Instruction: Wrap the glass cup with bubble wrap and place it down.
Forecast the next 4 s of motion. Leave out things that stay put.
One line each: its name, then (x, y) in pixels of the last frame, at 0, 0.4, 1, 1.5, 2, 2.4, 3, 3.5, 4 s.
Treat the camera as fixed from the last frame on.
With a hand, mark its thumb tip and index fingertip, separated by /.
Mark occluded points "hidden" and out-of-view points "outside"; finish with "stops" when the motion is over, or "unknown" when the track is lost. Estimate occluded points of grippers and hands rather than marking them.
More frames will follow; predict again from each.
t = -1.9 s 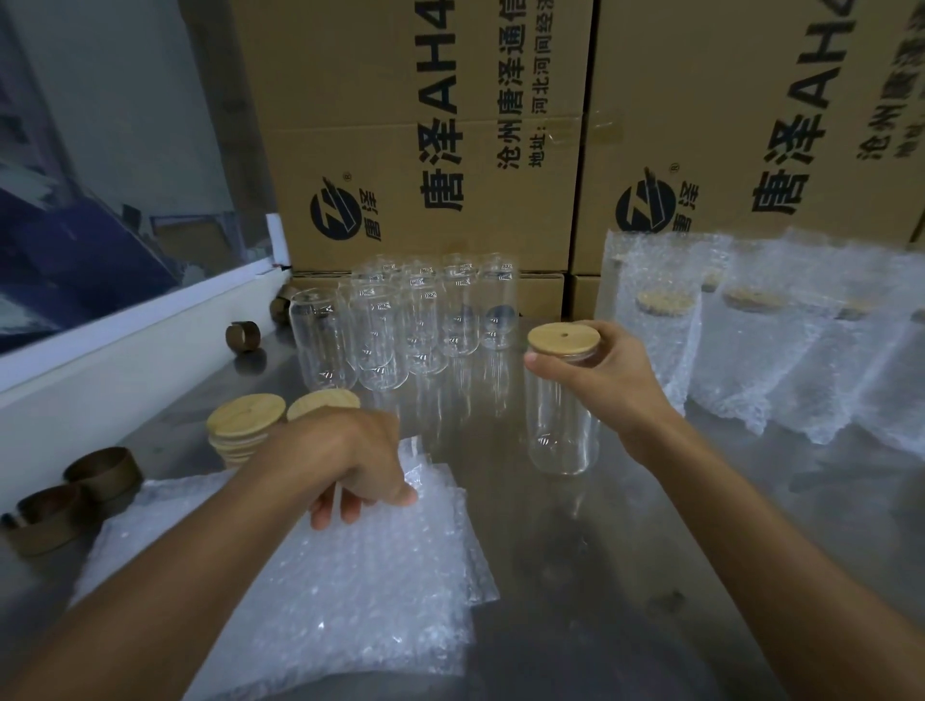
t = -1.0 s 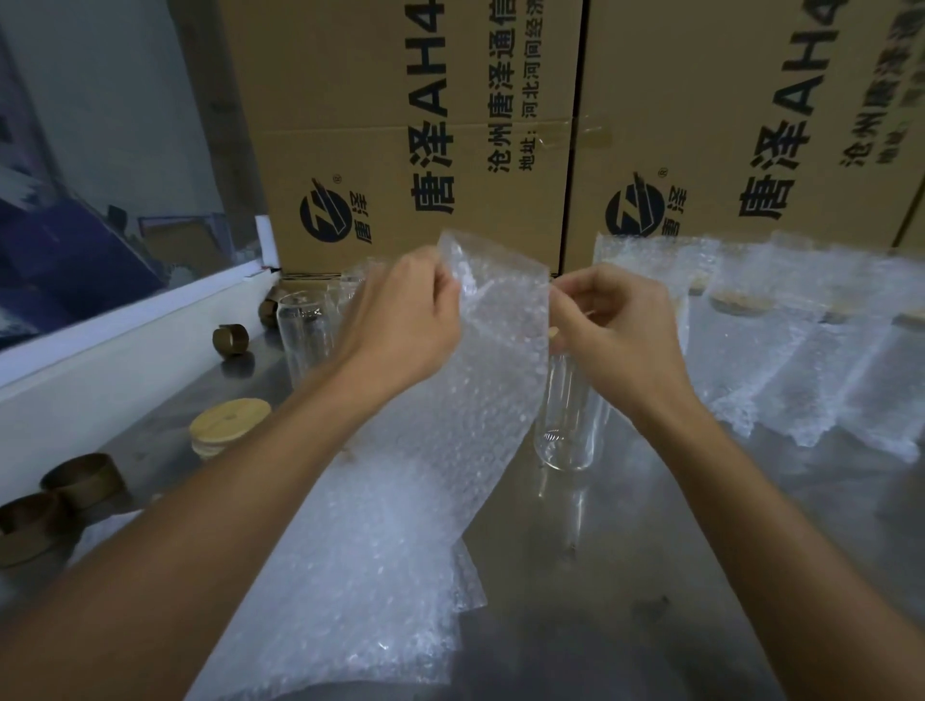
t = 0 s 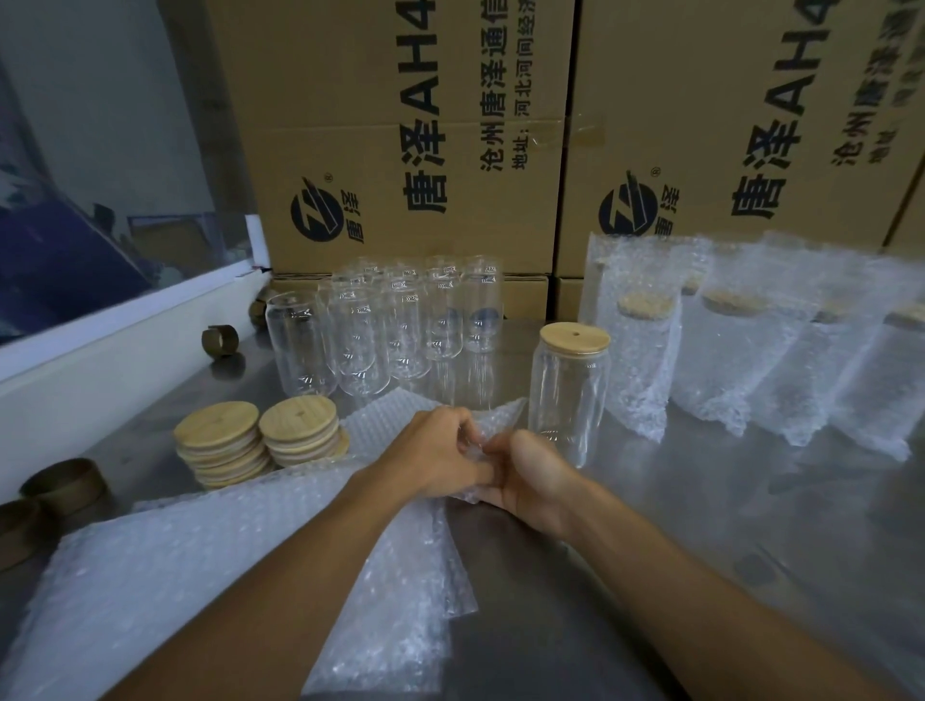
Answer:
glass cup with wooden lid: (568, 396) (568, 396) (568, 396) (568, 396) (568, 396) (563, 391) (542, 359) (523, 371) (486, 401)
bubble wrap bag: (426, 434) (431, 428) (439, 430) (437, 416) (440, 416) (442, 408) (454, 422) (468, 428) (476, 457)
left hand: (498, 474)/(481, 449) (467, 447)/(471, 456) (454, 398)/(454, 418) (444, 373)/(433, 384) (429, 375)/(437, 382) (426, 384)/(427, 381) (451, 383)/(455, 379) (453, 394)/(457, 393) (428, 420)/(440, 419)
right hand: (485, 456)/(454, 448) (471, 443)/(457, 445) (480, 417)/(480, 448) (492, 354)/(547, 410) (526, 368)/(600, 295) (525, 419)/(561, 395) (512, 355)/(484, 377) (473, 402)/(511, 367) (520, 440)/(517, 407)

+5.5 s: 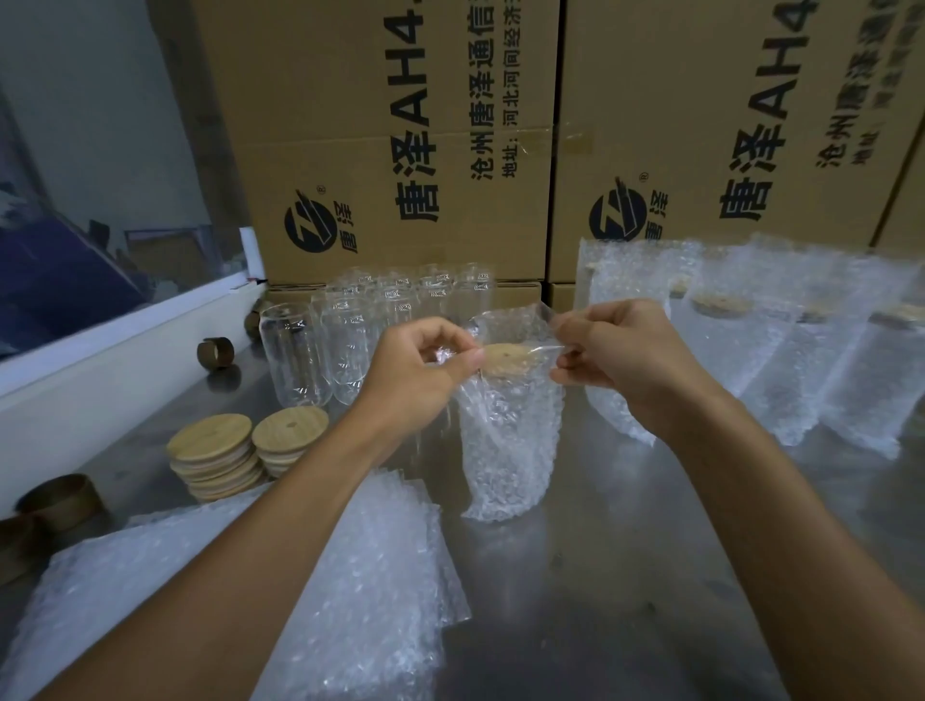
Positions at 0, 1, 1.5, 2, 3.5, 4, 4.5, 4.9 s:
glass cup with wooden lid: (509, 426) (505, 429) (508, 426) (502, 422) (497, 409) (509, 406) (555, 390) (620, 397)
bubble wrap bag: (509, 415) (506, 414) (510, 420) (504, 408) (498, 408) (512, 396) (559, 376) (626, 385)
left hand: (482, 356)/(478, 352) (484, 336)/(454, 321) (488, 347)/(484, 353) (471, 327)/(455, 355) (464, 339)/(457, 345) (455, 315)/(453, 342) (559, 439)/(519, 415) (568, 478)/(539, 461)
right hand: (556, 330)/(551, 334) (518, 422)/(516, 332) (526, 352)/(532, 359) (518, 344)/(547, 381) (489, 433)/(499, 347) (481, 473)/(504, 398) (515, 451)/(551, 391) (577, 459)/(624, 415)

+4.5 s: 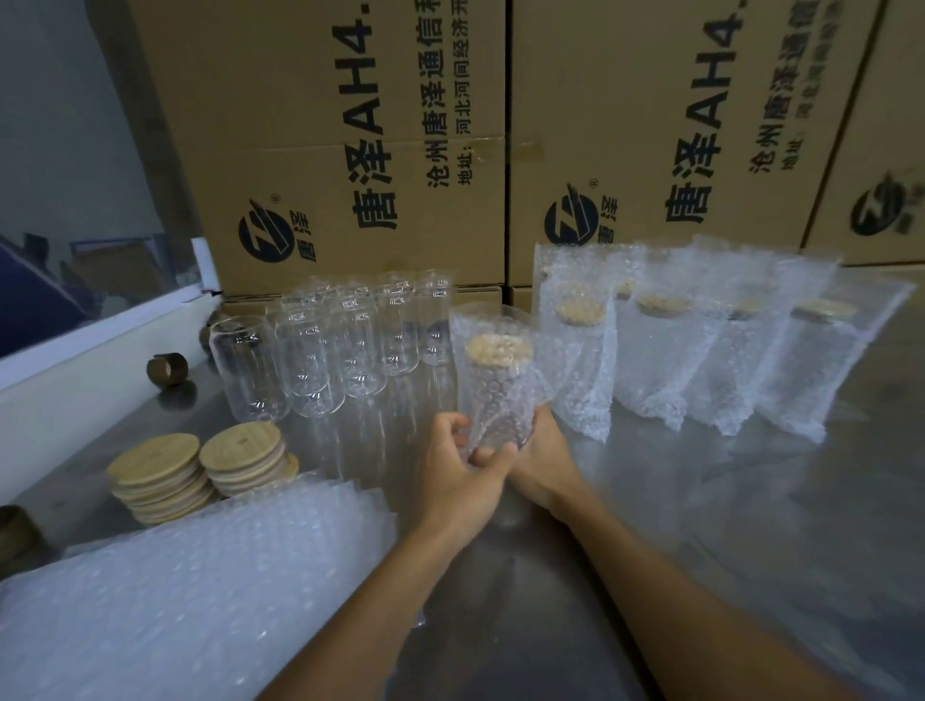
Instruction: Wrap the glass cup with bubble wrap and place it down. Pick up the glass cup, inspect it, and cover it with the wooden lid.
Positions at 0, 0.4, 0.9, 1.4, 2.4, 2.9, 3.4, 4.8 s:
glass cup with wooden lid: (502, 395) (559, 395) (765, 382) (808, 386) stops
bubble wrap bag: (504, 382) (561, 382) (769, 373) (812, 378) stops
left hand: (510, 441)/(472, 421) (520, 479)/(492, 464) (518, 492)/(502, 480) (517, 501)/(509, 488) (524, 512)/(520, 502) (523, 515)/(521, 518) (519, 513)/(518, 522) (471, 491)/(478, 499)
right hand: (469, 455)/(505, 395) (529, 460)/(574, 415) (711, 423)/(779, 406) (762, 416)/(854, 409) (765, 421)/(887, 417) (600, 488)/(619, 496) (506, 500)/(518, 489) (351, 346)/(344, 300)

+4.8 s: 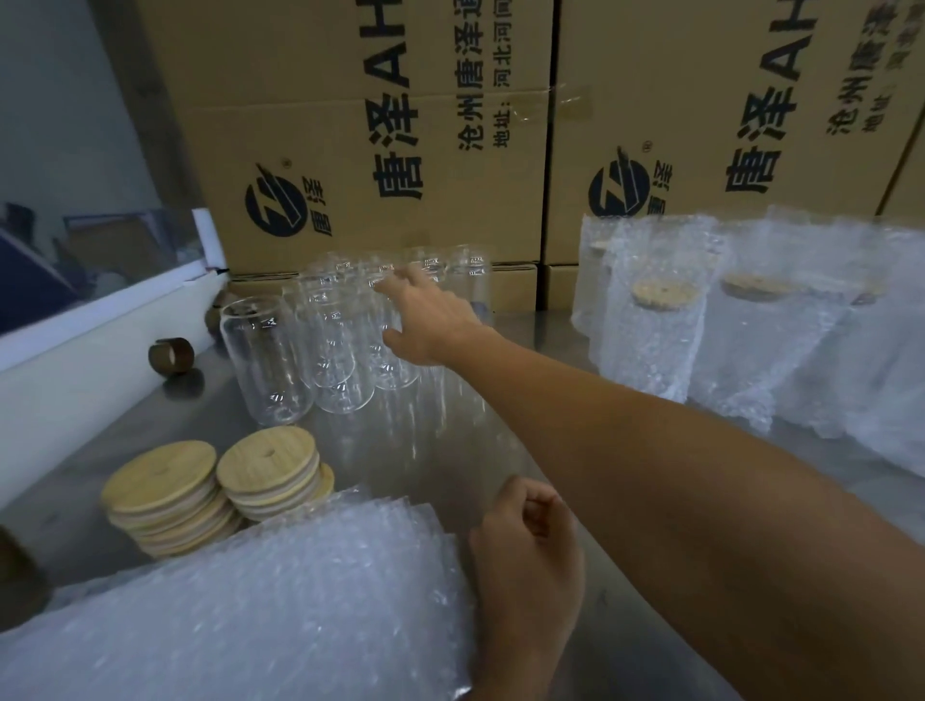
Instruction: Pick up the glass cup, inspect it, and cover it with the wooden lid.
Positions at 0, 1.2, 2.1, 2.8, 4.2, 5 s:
clear glass cup: (387, 332) (519, 373) (520, 404) (526, 417) (514, 408) (541, 408)
left hand: (547, 511)/(565, 526) (550, 486)/(494, 452) (593, 439)/(484, 403) (568, 459)/(484, 401) (558, 451)/(460, 402) (620, 441)/(500, 388)
right hand: (387, 331)/(377, 277) (531, 343)/(544, 351) (512, 424)/(506, 346) (521, 341)/(552, 369) (524, 396)/(519, 339) (538, 332)/(544, 324)

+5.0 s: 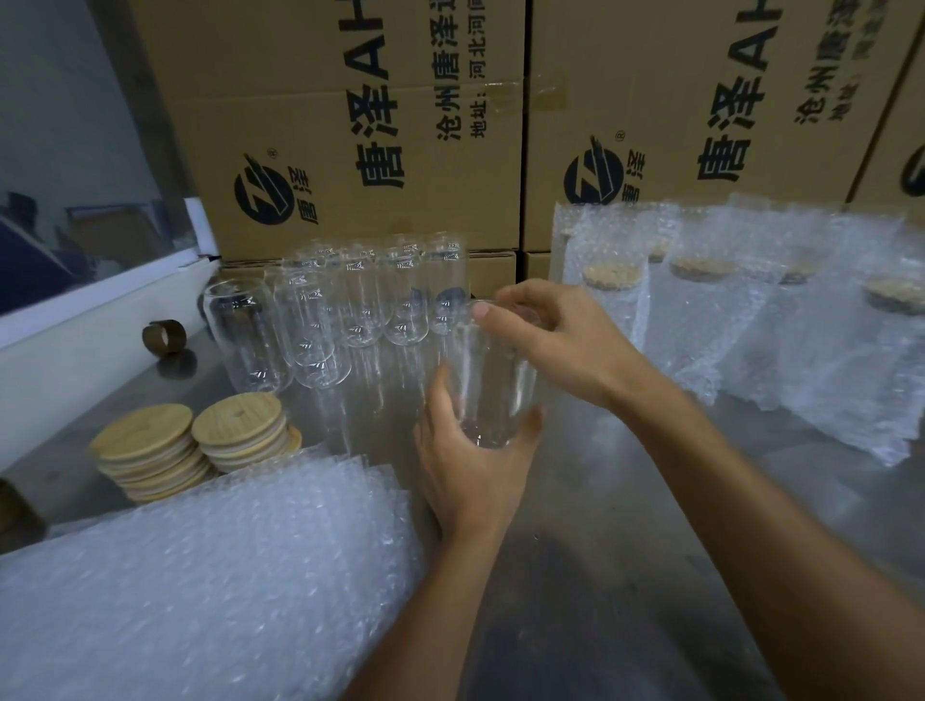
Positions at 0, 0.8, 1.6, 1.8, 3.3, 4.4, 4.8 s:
clear glass cup: (490, 379) (463, 397) (467, 364) (464, 358) (466, 326) (508, 338) (521, 328)
left hand: (552, 405)/(451, 359) (420, 382)/(491, 388) (433, 373)/(496, 371) (415, 356)/(504, 367) (458, 316)/(432, 294) (456, 333)/(503, 361) (516, 340)/(494, 377)
right hand: (472, 304)/(489, 301) (451, 373)/(430, 336) (439, 378)/(451, 308) (478, 310)/(455, 309) (466, 327)/(485, 264) (508, 271)/(502, 274) (519, 266)/(528, 262)

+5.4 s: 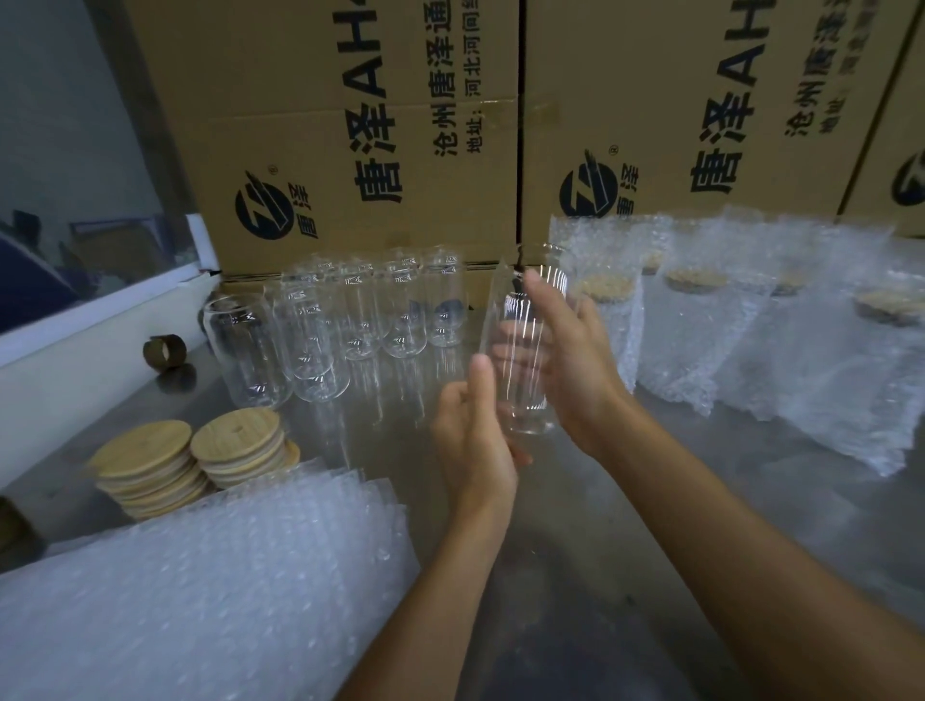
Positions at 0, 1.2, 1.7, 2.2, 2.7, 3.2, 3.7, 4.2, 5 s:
clear glass cup: (525, 341) (512, 346) (495, 359) (459, 405) (459, 407) (449, 418) (453, 411) (453, 405) (426, 369)
round wooden lid: (236, 434) (236, 434) (236, 434) (236, 434) (264, 404) (420, 337) (488, 306) (518, 305) (478, 311)
left hand: (482, 350)/(503, 394) (464, 353)/(540, 396) (445, 312)/(424, 318) (314, 423)/(295, 388) (326, 379)/(311, 352) (449, 354)/(437, 274) (512, 388)/(405, 289) (493, 409)/(438, 337) (494, 387)/(450, 283)
right hand: (519, 280)/(522, 292) (516, 271)/(494, 301) (473, 305)/(513, 282) (428, 381)/(473, 328) (423, 381)/(468, 313) (408, 337)/(419, 288) (454, 307)/(489, 260) (501, 288)/(506, 274) (482, 294)/(464, 273)

